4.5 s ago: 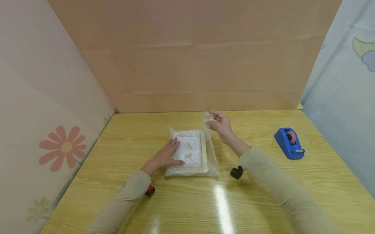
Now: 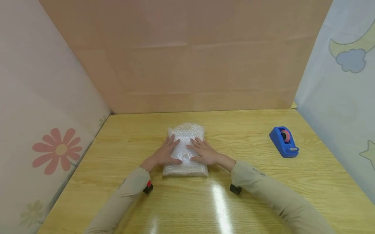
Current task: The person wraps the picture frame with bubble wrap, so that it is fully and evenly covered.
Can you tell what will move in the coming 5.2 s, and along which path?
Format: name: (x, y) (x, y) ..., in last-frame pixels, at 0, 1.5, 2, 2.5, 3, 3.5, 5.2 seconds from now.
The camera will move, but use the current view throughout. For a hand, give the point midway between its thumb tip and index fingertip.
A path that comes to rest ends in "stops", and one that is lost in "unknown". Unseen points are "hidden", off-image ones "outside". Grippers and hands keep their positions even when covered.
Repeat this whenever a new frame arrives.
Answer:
right hand: (191, 153) (279, 134) (302, 148) (298, 149) (299, 150) (301, 149) (306, 157)

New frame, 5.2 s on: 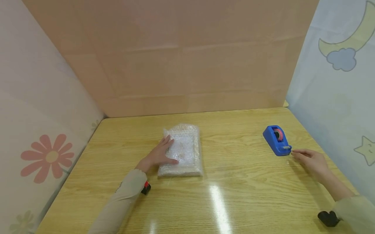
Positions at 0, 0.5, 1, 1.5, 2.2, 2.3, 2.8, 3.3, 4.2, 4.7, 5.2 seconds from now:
small piece of clear tape: hidden (286, 149) (285, 149) (285, 150) (234, 131) (225, 130) (194, 131) (174, 141) (177, 144) stops

